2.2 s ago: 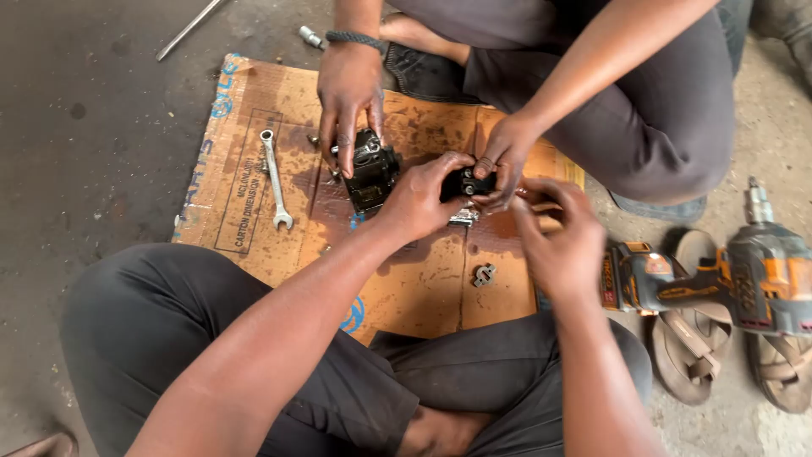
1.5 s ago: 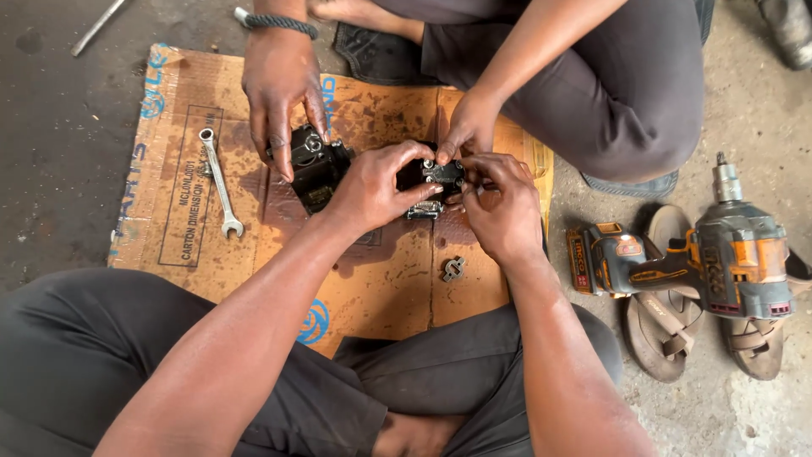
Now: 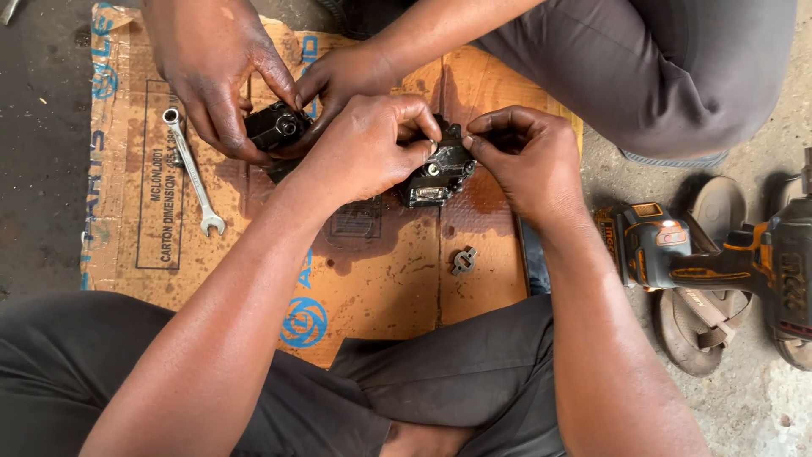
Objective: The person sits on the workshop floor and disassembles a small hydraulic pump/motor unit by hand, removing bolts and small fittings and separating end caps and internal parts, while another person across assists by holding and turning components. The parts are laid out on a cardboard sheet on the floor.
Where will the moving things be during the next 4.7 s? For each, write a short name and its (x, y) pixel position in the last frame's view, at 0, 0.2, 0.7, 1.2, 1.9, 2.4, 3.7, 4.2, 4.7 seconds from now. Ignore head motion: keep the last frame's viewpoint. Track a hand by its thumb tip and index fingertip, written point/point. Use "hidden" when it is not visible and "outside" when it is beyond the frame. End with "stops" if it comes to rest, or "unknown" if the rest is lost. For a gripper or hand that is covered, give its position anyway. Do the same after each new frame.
short steel bolt: (433, 147) (433, 149) (436, 146) hidden hidden (435, 150) (429, 118) hidden hidden
left hand: (430, 147)/(432, 135) (429, 152)/(434, 142) (437, 147)/(442, 136) (437, 154)/(430, 141) (447, 152)/(429, 140) (436, 148)/(443, 136) (431, 113)/(439, 115) (423, 172)/(440, 161) (420, 170)/(424, 159)
right hand: (469, 143)/(474, 130) (473, 148)/(476, 132) (486, 153)/(473, 135) (481, 148)/(478, 133) (484, 149)/(482, 128) (486, 144)/(482, 129) (468, 139)/(475, 124) (469, 138)/(470, 125) (467, 132)/(475, 114)

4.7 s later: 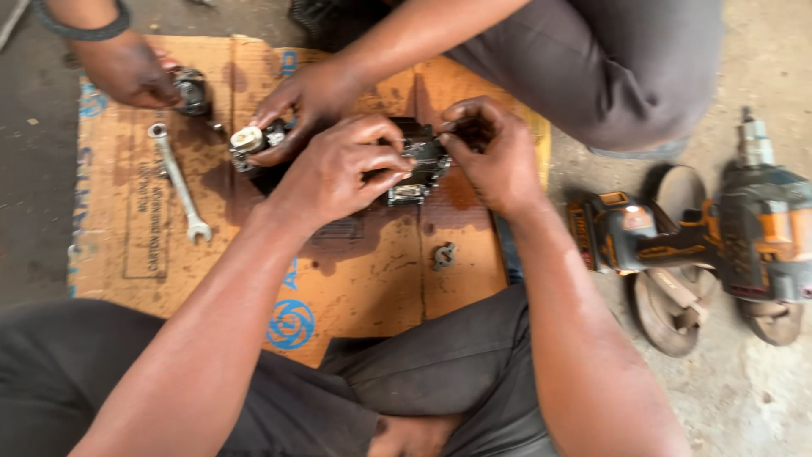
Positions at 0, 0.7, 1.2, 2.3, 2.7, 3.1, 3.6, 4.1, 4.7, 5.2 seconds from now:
left hand: (400, 179)/(403, 168) (414, 177)/(406, 162) (418, 179)/(402, 163) (413, 173)/(405, 165) (422, 249)/(418, 243) (408, 279)/(433, 264) (430, 129)/(433, 119) (439, 124)/(445, 121) (413, 166)/(427, 118) (424, 168)/(432, 122)
right hand: (444, 140)/(451, 122) (446, 137)/(450, 120) (451, 136)/(450, 121) (452, 130)/(454, 118) (462, 127)/(466, 115) (465, 139)/(466, 130) (454, 158)/(455, 142) (441, 159)/(452, 150) (449, 158)/(456, 145) (449, 157)/(460, 145)

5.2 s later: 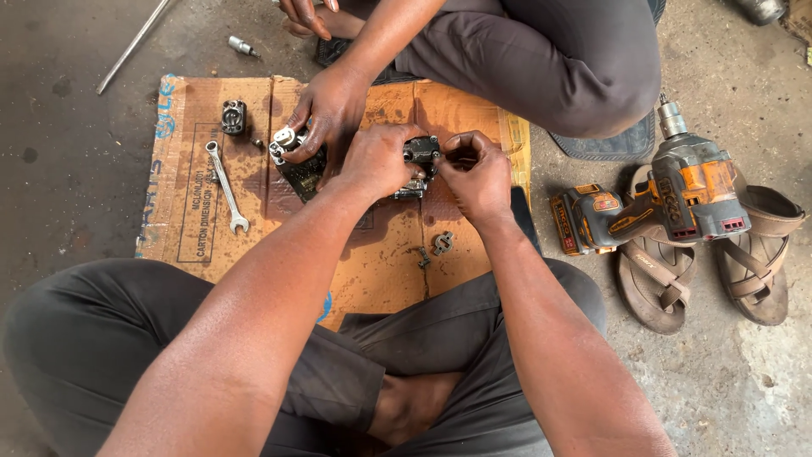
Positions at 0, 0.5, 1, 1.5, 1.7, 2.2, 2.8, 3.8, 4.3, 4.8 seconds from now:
short steel bolt: (434, 140) hidden hidden hidden hidden hidden hidden (435, 149) (432, 159) (431, 162)
left hand: (420, 173)/(424, 137) (417, 175)/(424, 137) (420, 175)/(424, 138) (418, 173)/(423, 136) (419, 172)/(423, 137) (418, 172)/(423, 135) (415, 169)/(423, 135) (404, 169)/(429, 129) (406, 169)/(423, 127) (400, 165)/(424, 127)

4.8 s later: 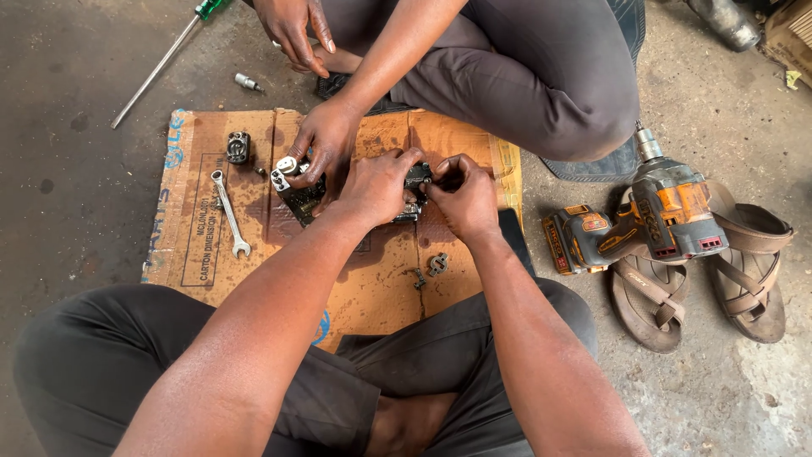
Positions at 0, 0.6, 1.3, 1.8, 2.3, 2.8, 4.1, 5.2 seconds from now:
black pump end cap: (417, 175) (414, 177) (415, 185) (418, 182) (417, 182) (450, 230) stops
short steel bolt: (425, 185) (427, 246) (428, 312) stops
left hand: (396, 188)/(419, 152) (410, 196)/(411, 160) (412, 201)/(413, 167) (415, 199)/(416, 169) (415, 201)/(415, 167) (419, 199)/(420, 171) (374, 271)/(371, 229) (376, 288)/(375, 266)
right hand: (425, 189)/(439, 177) (430, 235)/(433, 228) (427, 170)/(432, 158) (634, 158)/(666, 163) (628, 154)/(643, 171) (624, 153)/(645, 168) (488, 200)/(489, 192) (467, 223)/(466, 216)

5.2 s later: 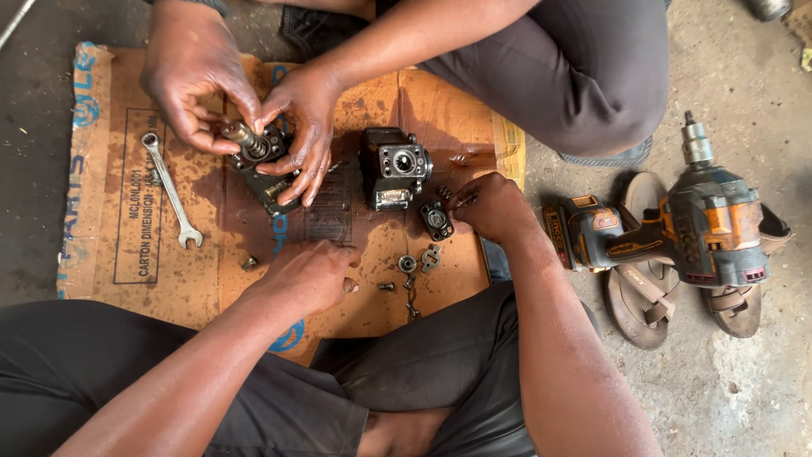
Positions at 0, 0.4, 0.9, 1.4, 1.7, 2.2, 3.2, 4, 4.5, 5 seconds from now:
metal valve spool with spring: (239, 133) (239, 133) (239, 133) (239, 133) (239, 133) (239, 133) (286, 27) (268, 190) (329, 213) (351, 237)
left hand: (356, 288)/(353, 259) (356, 287)/(355, 256) (360, 282)/(358, 263) (410, 273)/(421, 253) (408, 273)/(415, 252) (409, 275)/(413, 251) (280, 27)/(296, 8) (275, 181)/(281, 177) (321, 199)/(350, 201) (341, 217)/(365, 226)
right hand: (458, 213)/(457, 203) (423, 238)/(470, 199) (448, 218)/(463, 191) (467, 183)/(471, 170) (462, 190)/(468, 173) (458, 191)/(464, 176) (456, 171)/(459, 161) (449, 178)/(450, 164) (441, 177)/(439, 162) (359, 261)/(354, 235)

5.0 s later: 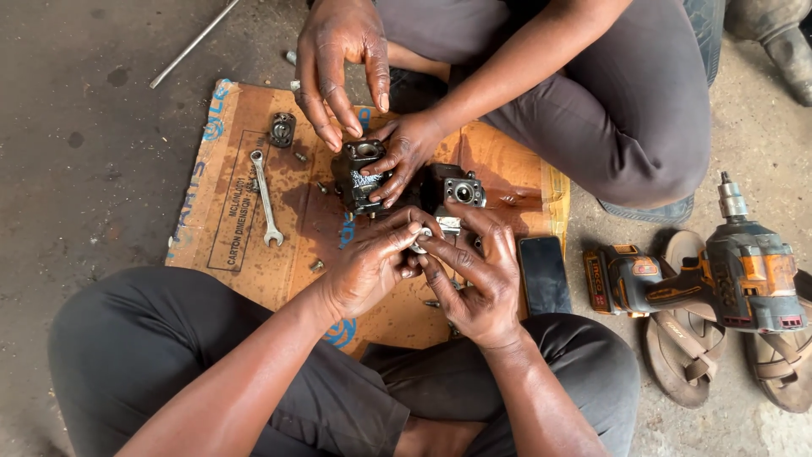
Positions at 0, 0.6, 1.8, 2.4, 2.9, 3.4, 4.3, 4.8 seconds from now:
metal valve spool with spring: (420, 239) (420, 241) (432, 237) (433, 240) (433, 241) (436, 240) (420, 252) (426, 260)
left hand: (411, 224)/(428, 234) (412, 225)/(433, 237) (429, 243)/(449, 230) (430, 243)/(454, 233) (429, 247)/(456, 231) (432, 253)/(446, 221) (416, 246)/(434, 251) (435, 247)/(438, 263)
right hand: (422, 262)/(422, 238) (425, 261)/(435, 245) (428, 256)/(460, 225) (429, 259)/(443, 241) (426, 260)/(443, 240) (434, 263)/(448, 224) (492, 225)/(493, 207) (493, 224)/(494, 206)

